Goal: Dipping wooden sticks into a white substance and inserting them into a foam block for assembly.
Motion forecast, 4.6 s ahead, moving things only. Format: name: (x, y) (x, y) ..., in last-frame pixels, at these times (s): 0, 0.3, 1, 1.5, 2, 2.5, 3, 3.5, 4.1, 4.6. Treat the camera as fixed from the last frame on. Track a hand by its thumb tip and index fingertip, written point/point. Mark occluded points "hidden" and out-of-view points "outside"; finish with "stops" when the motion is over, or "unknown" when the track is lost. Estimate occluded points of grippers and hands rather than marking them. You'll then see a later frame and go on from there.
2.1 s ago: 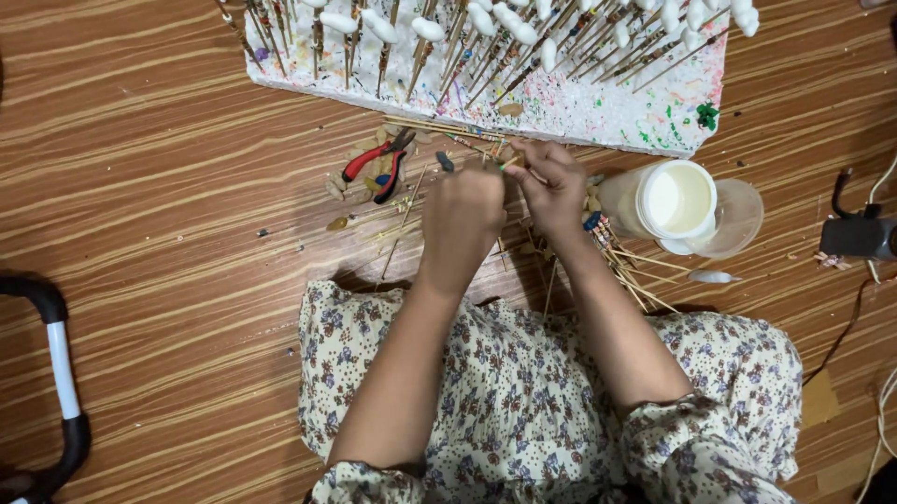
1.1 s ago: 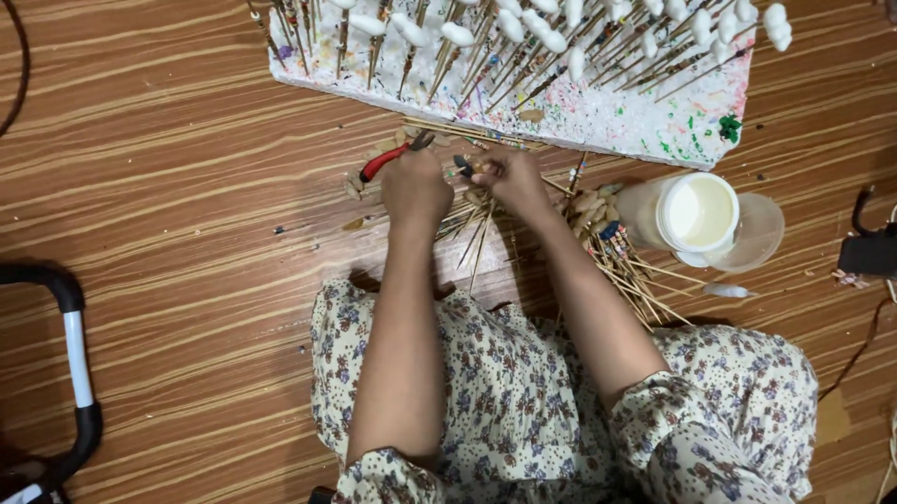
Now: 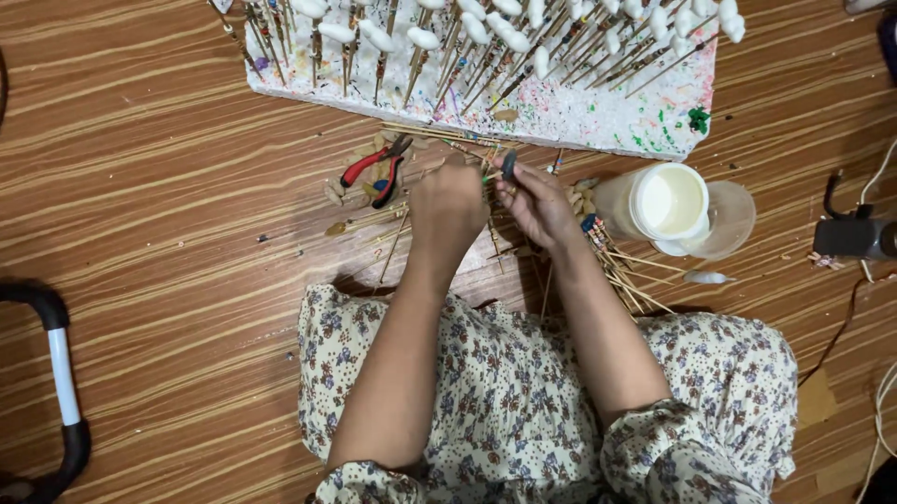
dark grey oval stone: (509, 165) (520, 162) (527, 172) (533, 164) (532, 160) (516, 178) (511, 158) (509, 161) (577, 165) (660, 183)
wooden stick with green bead: (486, 178) (498, 173) (505, 190) (509, 177) (508, 168) (497, 188) (488, 168) (489, 171) (540, 176) hidden
left hand: (465, 195)/(466, 191) (479, 195)/(485, 186) (492, 199)/(503, 205) (501, 180)/(497, 175) (508, 174)/(506, 173) (488, 191)/(496, 197) (482, 182)/(479, 173) (483, 175)/(483, 177) (519, 186)/(537, 176) (501, 187)/(512, 184)
right hand: (517, 171)/(500, 161) (530, 167)/(517, 157) (533, 182)/(529, 169) (546, 167)/(536, 171) (527, 167)/(526, 153) (518, 183)/(515, 172) (518, 166)/(516, 147) (514, 174)/(509, 165) (565, 170)/(569, 148) (648, 191)/(649, 170)

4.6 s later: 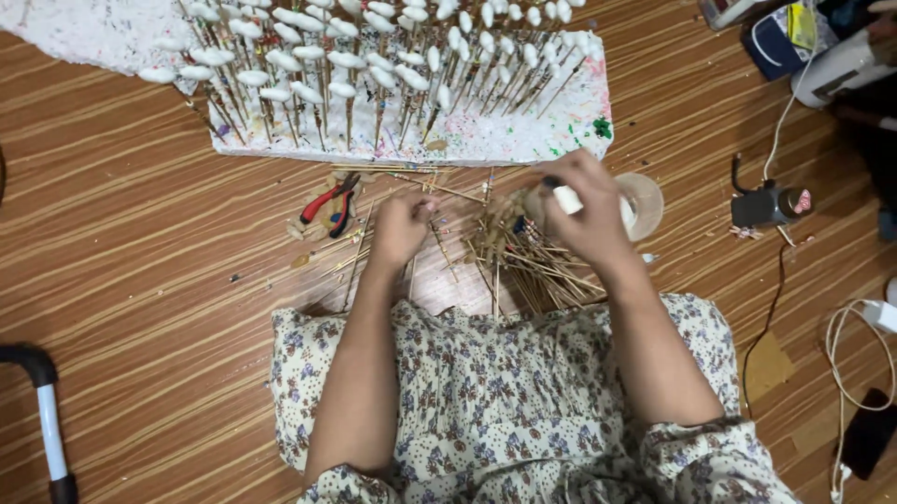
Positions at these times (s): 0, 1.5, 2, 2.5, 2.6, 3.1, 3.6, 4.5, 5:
dark grey oval stone: (552, 182) (490, 246) stops
small tan stone: hidden hidden hidden hidden hidden (374, 198) (409, 177) (417, 177) (406, 184)
left hand: (430, 210)/(440, 207) (318, 236)/(315, 237) (322, 233)/(321, 233) (357, 224)/(347, 226) (352, 228)/(353, 229) (355, 211)/(354, 217) (387, 208)/(391, 195) (406, 207)/(405, 199) (396, 204)/(406, 208)
right hand: (542, 190)/(536, 172) (367, 224)/(361, 220) (357, 209)/(352, 196) (378, 214)/(379, 203) (380, 212)/(383, 202) (374, 206)/(376, 193) (402, 193)/(410, 168) (408, 191)/(417, 172) (406, 197)/(404, 175)

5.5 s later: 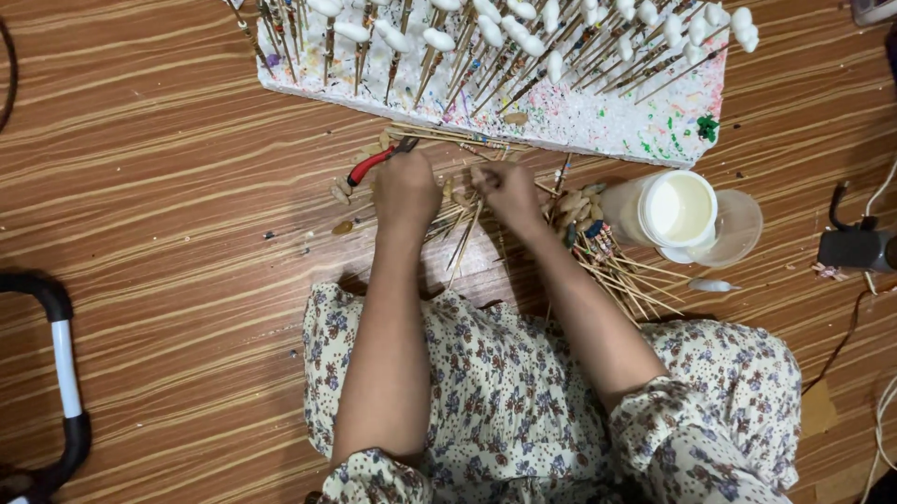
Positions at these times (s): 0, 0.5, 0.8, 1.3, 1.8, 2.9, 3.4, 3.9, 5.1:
tan oval stone: hidden hidden hidden hidden (463, 148) (510, 147) (516, 148) (529, 147) (557, 137)
left hand: (434, 181)/(421, 180) (420, 168)/(409, 179) (402, 175)/(398, 177) (412, 171)/(410, 175) (434, 170)/(438, 174) (436, 176)/(435, 173) (443, 134)/(442, 133) (437, 168)/(437, 162) (477, 205)/(484, 183)
right hand: (479, 189)/(478, 173) (452, 191)/(444, 188) (436, 175)/(427, 166) (445, 157)/(447, 144) (472, 147)/(475, 140) (510, 148)/(527, 136) (515, 157)/(523, 141) (535, 145)/(542, 136) (562, 144)/(568, 130)

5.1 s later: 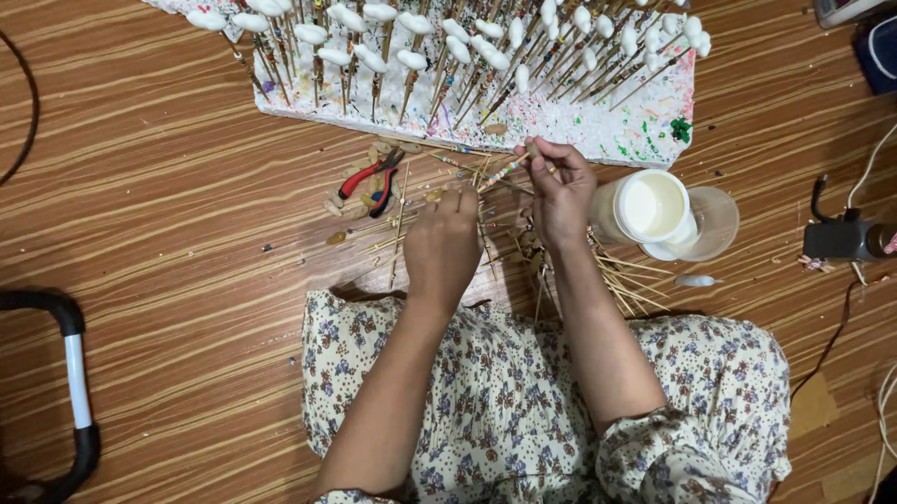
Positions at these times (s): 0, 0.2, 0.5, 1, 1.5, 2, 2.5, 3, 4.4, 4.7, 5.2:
tan oval stone: (533, 148) (523, 143) (522, 152) (504, 179) (484, 177) (495, 174) (505, 172) (509, 163) (496, 173) (500, 176) (504, 177)
wooden stick with pale beads: (493, 179) (494, 184) (459, 182) hidden hidden hidden hidden hidden hidden hidden hidden
thin beaded wooden stick: hidden hidden hidden hidden hidden (458, 152) (472, 156) (488, 160) (464, 182) (436, 171) hidden
left hand: (460, 218)/(466, 196) (466, 218)/(484, 225) (441, 207)/(452, 201) (403, 206)/(405, 207) (399, 198)/(406, 201) (443, 170)/(455, 154) (464, 158)/(467, 158) (474, 182)/(480, 170) (454, 197)/(445, 194) (430, 193)/(427, 179) (442, 212)/(447, 214)
right hand: (539, 156)/(543, 142) (528, 148)/(535, 143) (523, 152)/(527, 141) (509, 180)/(511, 169) (490, 178)/(490, 168) (507, 176)/(507, 165) (515, 175)/(517, 163) (527, 165)/(527, 149) (499, 179)/(495, 163) (503, 181)/(505, 164) (504, 184)/(506, 167)

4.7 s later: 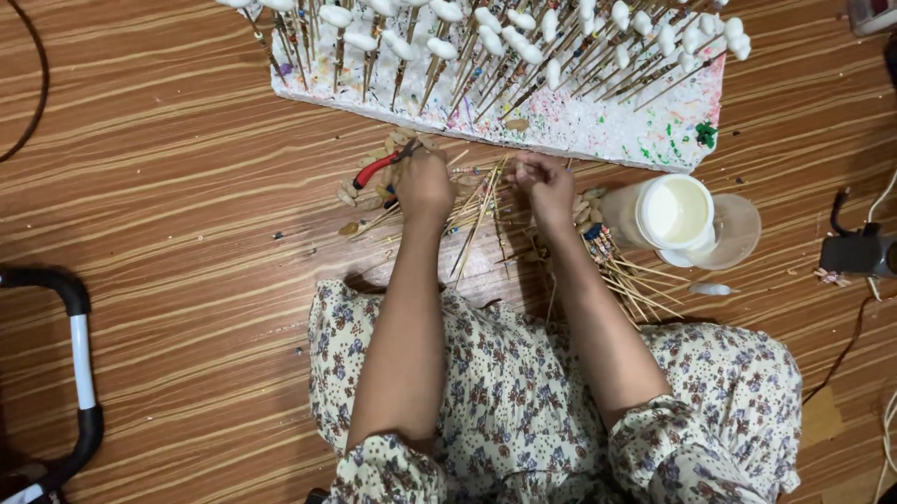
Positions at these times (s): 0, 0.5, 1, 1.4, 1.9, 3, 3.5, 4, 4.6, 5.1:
tan oval stone: (517, 168) (521, 169) (522, 172) (523, 172) (508, 161) (518, 158) (517, 168) (522, 165) (537, 172) (538, 171)
wooden stick with blue and white beads: hidden hidden hidden hidden (471, 170) (501, 173) (492, 176) (497, 175) (507, 179) (449, 177)
left hand: (447, 181)/(443, 167) (456, 201)/(461, 204) (462, 187)/(458, 190) (453, 186)/(456, 186) (441, 187)/(444, 186) (476, 188)/(481, 185) (468, 192)/(473, 191) (481, 181)/(480, 187) (489, 187)/(492, 188) (448, 193)/(451, 189)
right hand: (521, 172)/(523, 155) (521, 175)/(524, 159) (522, 177)/(525, 161) (524, 177)/(527, 162) (519, 171)/(524, 149) (519, 170)/(526, 150) (514, 176)/(518, 156) (521, 173)/(527, 157) (547, 170)/(550, 159) (538, 173)/(538, 158)

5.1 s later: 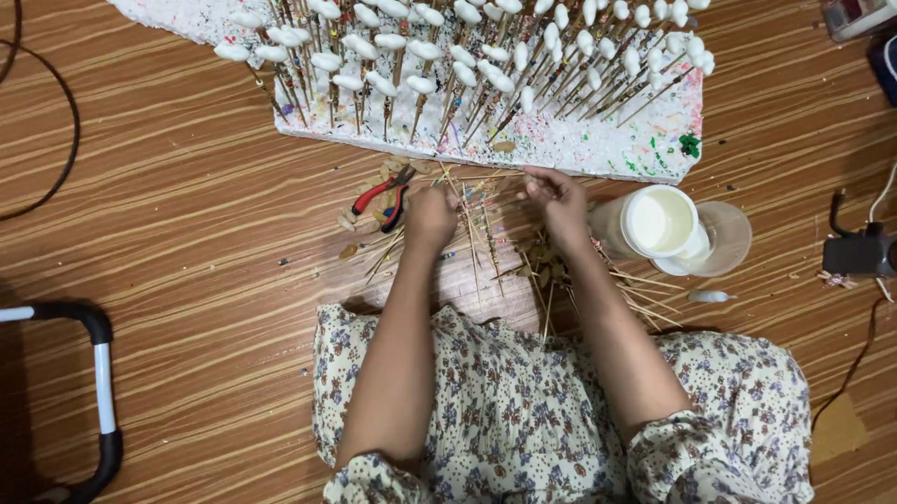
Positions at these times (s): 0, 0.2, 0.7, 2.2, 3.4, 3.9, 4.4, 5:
wooden stick with pale green beads: hidden hidden hidden (502, 175) (511, 190) (511, 190) (495, 178) (522, 163)
left hand: (449, 208)/(451, 205) (466, 211)/(473, 203) (477, 212)/(479, 215) (494, 156)/(499, 143) (482, 178)/(491, 173) (490, 186)/(493, 187) (483, 152)/(483, 137) (499, 174)/(510, 153)
right hand: (532, 184)/(530, 170) (533, 188)/(527, 169) (534, 193)/(528, 180) (506, 199)/(506, 217) (530, 205)/(530, 220) (533, 206)/(533, 223) (505, 195)/(508, 211) (549, 162)/(539, 139)

